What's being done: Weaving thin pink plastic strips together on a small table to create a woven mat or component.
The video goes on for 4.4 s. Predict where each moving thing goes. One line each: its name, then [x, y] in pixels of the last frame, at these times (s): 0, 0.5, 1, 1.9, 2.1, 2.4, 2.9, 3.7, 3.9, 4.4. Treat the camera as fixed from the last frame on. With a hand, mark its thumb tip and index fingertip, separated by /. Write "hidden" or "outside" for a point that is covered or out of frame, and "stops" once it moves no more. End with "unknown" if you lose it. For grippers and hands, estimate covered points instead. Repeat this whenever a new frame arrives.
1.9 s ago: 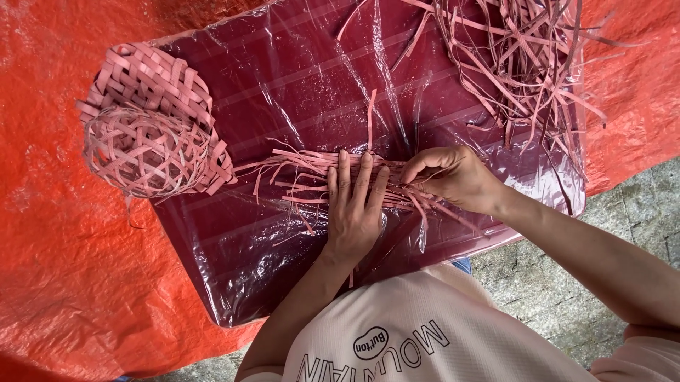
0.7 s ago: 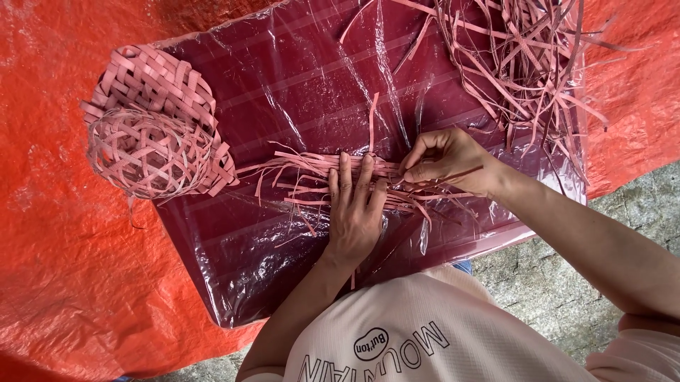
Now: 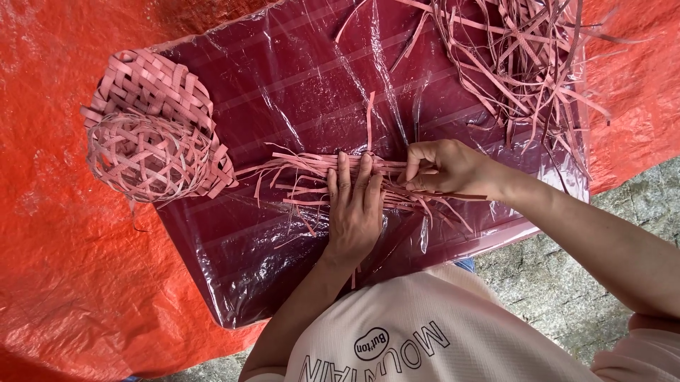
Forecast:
right hand: [407, 187]/[407, 179] [409, 168]/[411, 165] [414, 166]/[414, 164] [408, 193]/[392, 186] [407, 192]/[391, 182] [408, 191]/[395, 193] [405, 200]/[406, 185] [428, 185]/[400, 183] [428, 184]/[414, 185] [418, 205]/[413, 180]

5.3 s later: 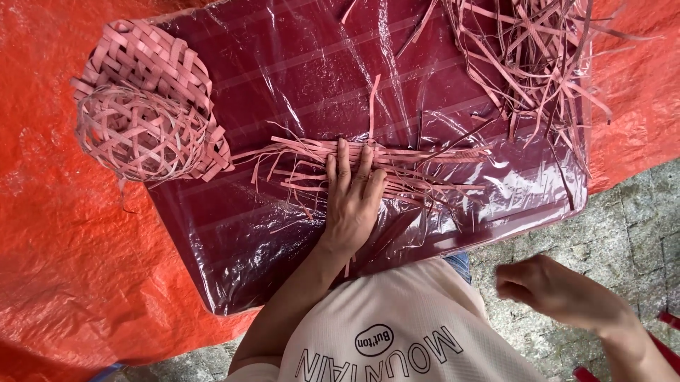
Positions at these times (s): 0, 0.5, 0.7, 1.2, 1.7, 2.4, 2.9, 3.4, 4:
left hand: [386, 179]/[384, 172] [379, 178]/[385, 177] [378, 180]/[385, 177] [379, 181]/[385, 179] [382, 181]/[384, 181] [383, 181]/[376, 175] [375, 179]/[374, 167] stops
right hand: [498, 298]/[506, 308] [463, 247]/[470, 238] [416, 218]/[414, 207] [409, 191]/[412, 187] [423, 185]/[409, 178] [394, 193]/[394, 182] [398, 188]/[395, 186] [396, 190]/[386, 183] [397, 182]/[397, 185]

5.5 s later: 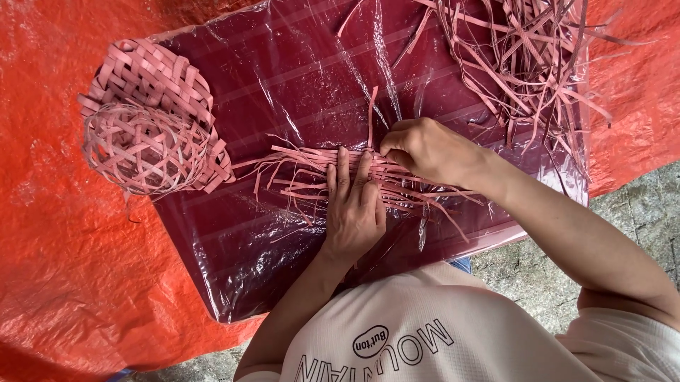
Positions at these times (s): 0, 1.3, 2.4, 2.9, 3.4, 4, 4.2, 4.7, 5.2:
left hand: [372, 192]/[376, 189] [371, 191]/[375, 188] [370, 196]/[373, 191] [369, 195]/[373, 189] [368, 194]/[374, 183] [368, 193]/[375, 184] [371, 192]/[373, 182] [374, 187]/[376, 181] [376, 190]/[382, 171]
right hand: [385, 157]/[383, 160] [391, 163]/[377, 160] [399, 174]/[396, 176] [403, 179]/[400, 179] [400, 189]/[396, 186] [385, 175]/[385, 171] [380, 171]/[386, 169] [381, 168]/[384, 158] [397, 175]/[389, 164]

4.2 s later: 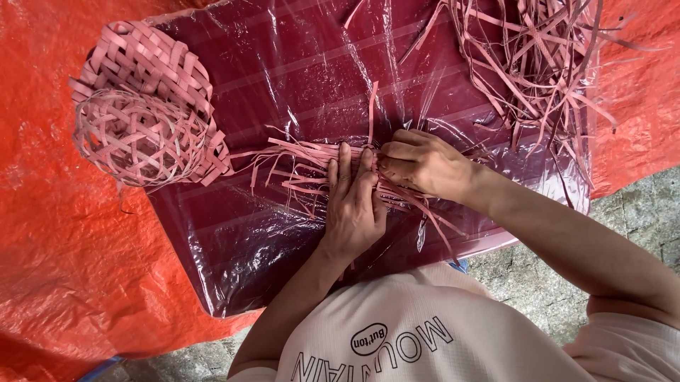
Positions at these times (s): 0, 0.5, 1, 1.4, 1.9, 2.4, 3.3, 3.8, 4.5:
left hand: [372, 191]/[375, 181] [376, 186]/[378, 180] [377, 189]/[385, 170] [378, 192]/[390, 169] [377, 192]/[384, 170] [385, 195]/[388, 170] stops
right hand: [382, 170]/[388, 168] [384, 167]/[387, 156] [400, 175]/[392, 163] [416, 209]/[415, 185] [418, 200]/[416, 189] [431, 211]/[423, 203] [392, 229]/[398, 231] [398, 228]/[399, 222] [402, 237]/[396, 233]

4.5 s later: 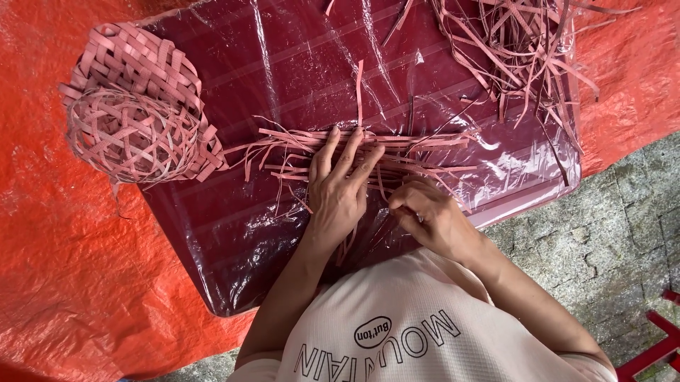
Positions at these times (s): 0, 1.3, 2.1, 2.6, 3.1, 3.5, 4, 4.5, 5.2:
right hand: [398, 212]/[392, 209] [415, 171]/[407, 169] [399, 188]/[393, 177] [407, 215]/[402, 213] [373, 219]/[376, 214] [377, 190]/[386, 171] [384, 197]/[365, 184] [389, 189]/[391, 185] [375, 203]/[378, 193]

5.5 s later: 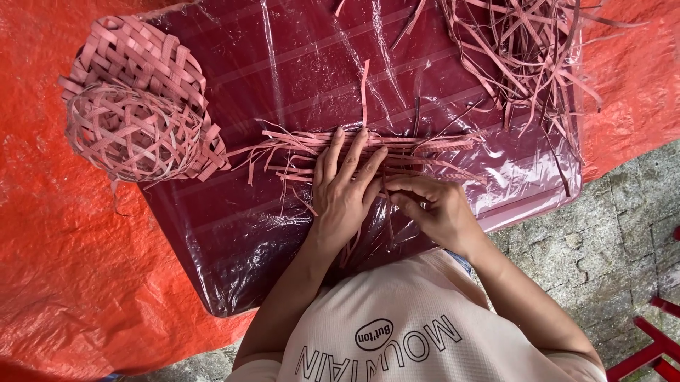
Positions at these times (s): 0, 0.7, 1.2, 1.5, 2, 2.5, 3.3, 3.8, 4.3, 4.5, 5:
left hand: [382, 176]/[387, 147] [370, 174]/[386, 147] [371, 176]/[385, 149] [371, 176]/[385, 149] [370, 176]/[385, 148] [371, 175]/[384, 149] [370, 178]/[386, 148] [372, 176]/[385, 147] [358, 178]/[384, 147] [363, 178]/[385, 148] [379, 178]/[386, 147]
right hand: [391, 199]/[386, 185] [385, 206]/[394, 189] [407, 199]/[410, 191] [405, 190]/[407, 188] [415, 180]/[412, 180] [417, 188]/[428, 203] [397, 185]/[385, 178] [398, 189]/[390, 183] [398, 196]/[404, 206] [390, 191]/[392, 185] [418, 197]/[401, 186]

